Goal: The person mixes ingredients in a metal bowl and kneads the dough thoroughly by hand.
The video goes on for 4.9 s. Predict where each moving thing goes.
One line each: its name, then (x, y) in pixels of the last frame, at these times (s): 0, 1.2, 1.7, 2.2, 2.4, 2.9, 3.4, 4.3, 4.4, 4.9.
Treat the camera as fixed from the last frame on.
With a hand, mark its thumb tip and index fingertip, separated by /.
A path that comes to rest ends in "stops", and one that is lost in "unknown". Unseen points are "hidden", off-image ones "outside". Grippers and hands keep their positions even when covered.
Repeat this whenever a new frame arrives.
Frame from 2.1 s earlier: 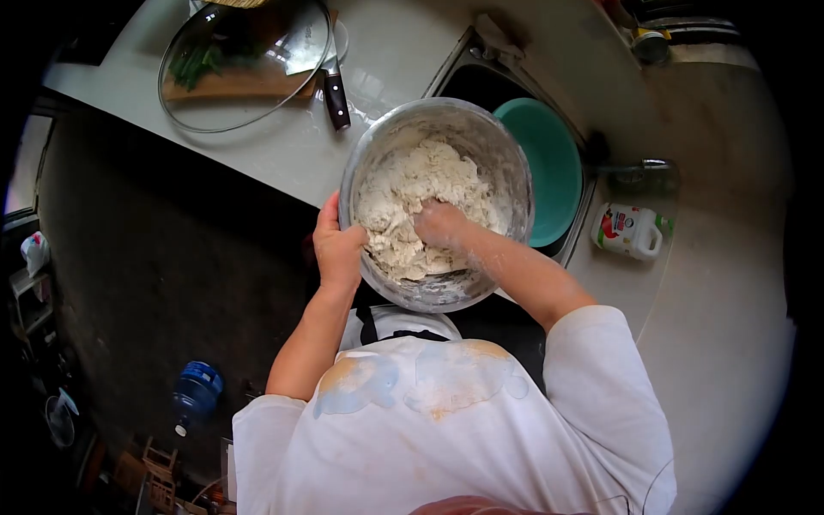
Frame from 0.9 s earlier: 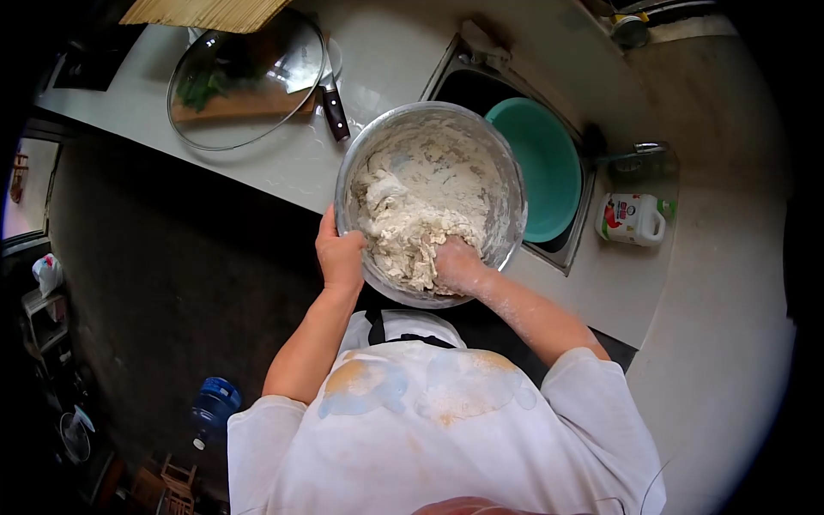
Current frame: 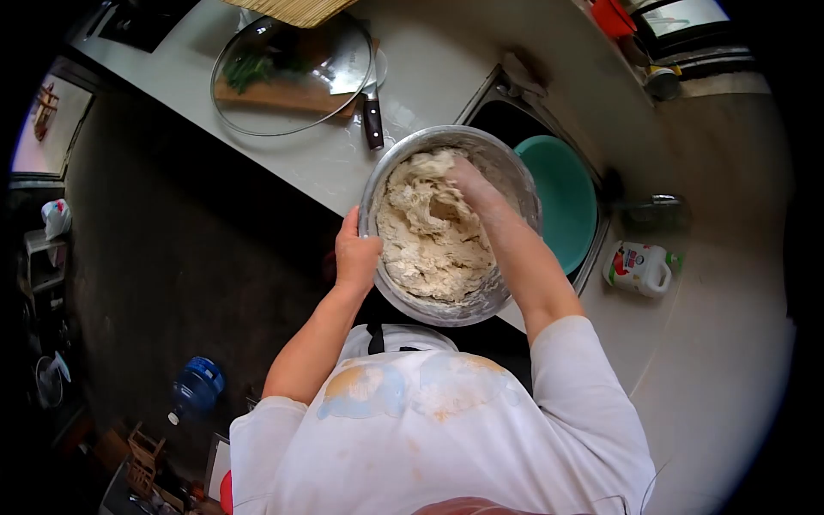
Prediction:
lump of dough: (434, 228) (436, 242) (434, 238) (427, 229) (432, 231) (433, 240) (420, 236) (430, 252) (427, 253) (437, 248)
left hand: (378, 240)/(371, 205) (382, 241)/(376, 205) (380, 240)/(375, 205) (391, 277)/(362, 241) (372, 232)/(353, 193) (379, 250)/(369, 210) (377, 253)/(366, 215) (378, 253)/(367, 214) (379, 252)/(367, 213) (391, 222)/(401, 181)
right hand: (432, 176)/(428, 167) (467, 256)/(459, 235) (442, 238)/(444, 224) (436, 249)/(437, 234) (450, 252)/(446, 230) (451, 231)/(449, 207) (432, 238)/(423, 222) (438, 276)/(433, 252) (435, 278)/(431, 251) (452, 276)/(451, 266)

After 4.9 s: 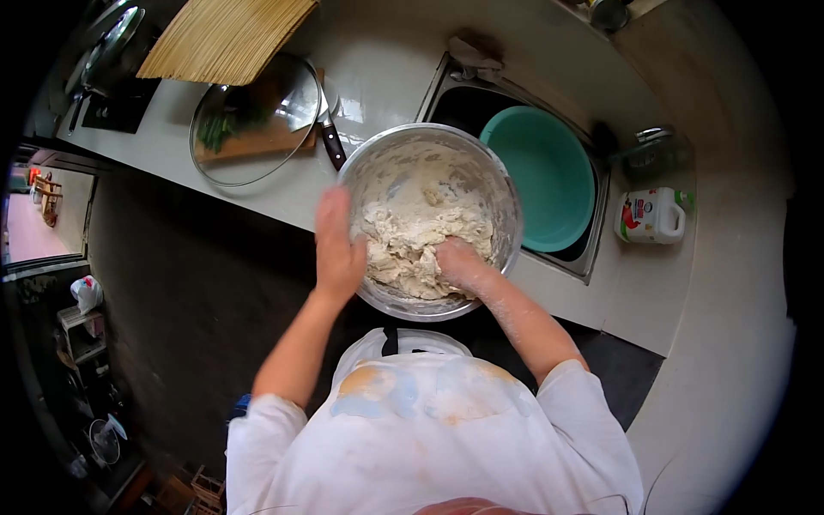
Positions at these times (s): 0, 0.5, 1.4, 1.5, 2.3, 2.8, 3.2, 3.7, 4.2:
lump of dough: (420, 247) (419, 244) (423, 244) (425, 245) (413, 246) (429, 245) (418, 242) (410, 253) (404, 240)
left hand: (357, 234)/(351, 196) (409, 195)/(423, 180) (432, 240)/(442, 234) (435, 239)/(445, 232) (356, 221)/(362, 212) (347, 202)/(387, 202) (332, 216)/(320, 194) (348, 248)/(341, 223) (354, 264)/(338, 239)
right hand: (441, 271)/(439, 262) (438, 270)/(435, 260) (420, 249)/(414, 239) (419, 247)/(412, 239) (423, 255)/(420, 239) (444, 241)/(438, 214) (460, 239)/(460, 219) (435, 272)/(424, 234) (417, 241)/(392, 223)

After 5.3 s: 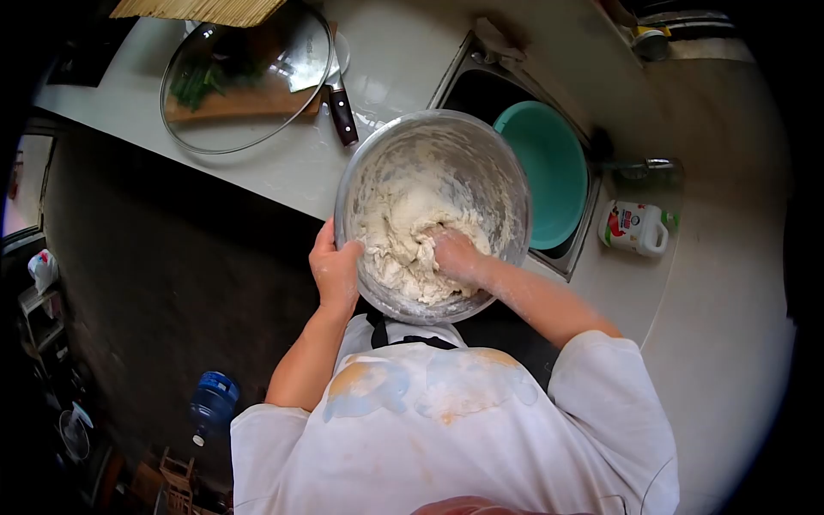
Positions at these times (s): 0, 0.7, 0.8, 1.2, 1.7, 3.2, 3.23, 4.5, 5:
lump of dough: (417, 247) (424, 240) (427, 235) (419, 240) (413, 227) (414, 228) (414, 229) (444, 248) (441, 248)
left hand: (358, 245)/(348, 212) (357, 244)/(350, 209) (356, 244)/(349, 210) (360, 243)/(353, 210) (358, 243)/(352, 209) (359, 242)/(352, 210) (359, 242)/(352, 211) (470, 258)/(477, 240) (441, 253)/(436, 222)
right hand: (435, 262)/(426, 237) (461, 252)/(451, 220) (464, 235)/(456, 203) (439, 258)/(429, 232) (432, 224)/(422, 203) (436, 232)/(434, 211) (437, 232)/(434, 209) (471, 210)/(444, 202) (447, 234)/(455, 204)

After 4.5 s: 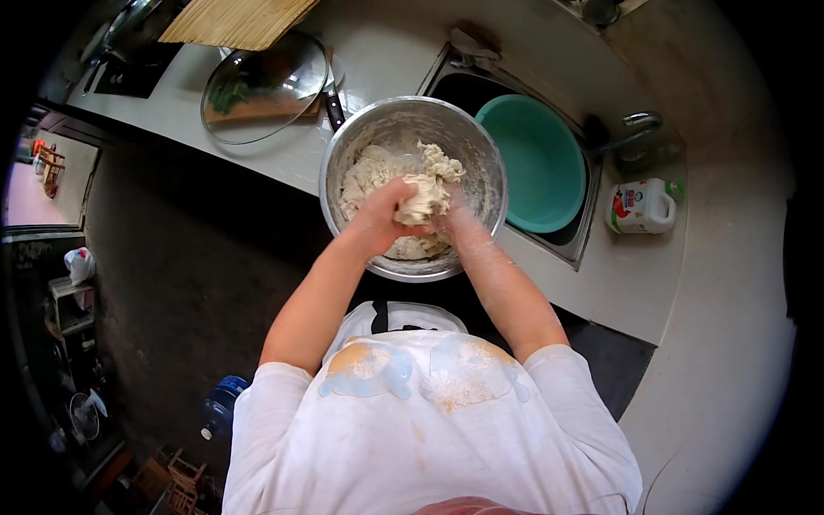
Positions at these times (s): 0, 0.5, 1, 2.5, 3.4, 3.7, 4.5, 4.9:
left hand: (412, 188)/(428, 181) (395, 193)/(394, 173) (417, 205)/(412, 176) (406, 202)/(411, 173) (397, 211)/(389, 170) (379, 205)/(382, 163) (400, 165)/(391, 146) (369, 133)/(389, 133)
right hand: (434, 170)/(414, 169) (418, 197)/(428, 174) (427, 212)/(424, 196) (448, 235)/(442, 224) (432, 222)/(430, 209) (412, 203)/(409, 191) (428, 189)/(425, 170) (426, 204)/(423, 181)

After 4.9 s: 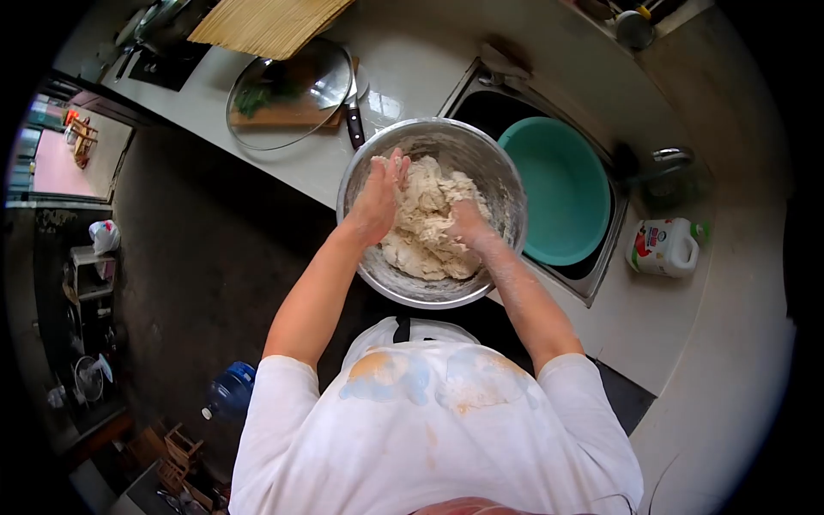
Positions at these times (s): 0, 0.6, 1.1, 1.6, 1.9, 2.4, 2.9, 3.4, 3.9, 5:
lump of dough: (430, 219) (429, 221) (428, 216) (426, 218) (431, 237) (433, 223) (437, 220) (428, 225) (423, 231) (433, 229)
left hand: (377, 157)/(402, 155) (365, 161)/(415, 167) (373, 171)/(387, 172) (388, 186)/(374, 157) (431, 195)/(425, 183) (456, 198)/(442, 167) (455, 167)/(443, 151) (427, 202)/(415, 170) (458, 219)/(445, 195) (364, 201)/(413, 198)
right hand: (437, 228)/(437, 204) (439, 211)/(430, 190) (441, 203)/(440, 188) (441, 195)/(445, 183) (449, 269)/(442, 246) (459, 223)/(461, 223) (457, 203)/(454, 174) (447, 240)/(448, 210) (457, 227)/(454, 211) (457, 217)/(453, 204)

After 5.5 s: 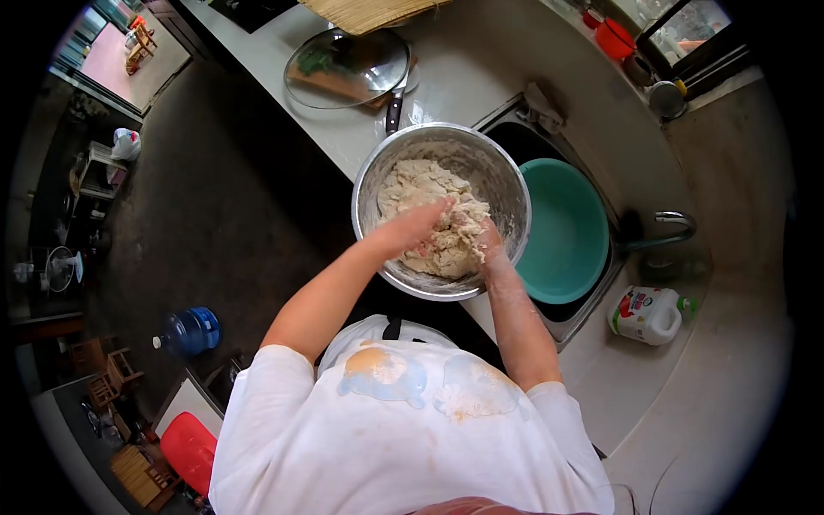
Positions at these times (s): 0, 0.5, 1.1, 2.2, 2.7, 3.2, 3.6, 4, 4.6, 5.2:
metal mixing bowl: (442, 211) (442, 211) (442, 211) (440, 211) (442, 209) (423, 212) (379, 234) (480, 267) (445, 232) (420, 252)
lump of dough: (434, 218) (427, 220) (428, 220) (415, 219) (415, 219) (415, 219) (415, 219) (415, 219) (415, 219) (363, 260)
left hand: (442, 197)/(453, 204) (443, 210)/(446, 200) (339, 191)/(350, 195) (342, 177)/(352, 190) (368, 180)/(376, 196) (310, 209)/(339, 223) (259, 299)/(303, 304) outside/(431, 495) (466, 487)/(484, 437) (521, 350)/(443, 440)
right hand: (461, 214)/(456, 203) (458, 221)/(456, 207) (458, 227)/(458, 213) (547, 202)/(544, 194) (537, 216)/(522, 209) (528, 204)/(524, 190) (513, 172)/(475, 135) (525, 23)/(467, 10) (391, 45)/(378, 67) (482, 177)/(386, 168)

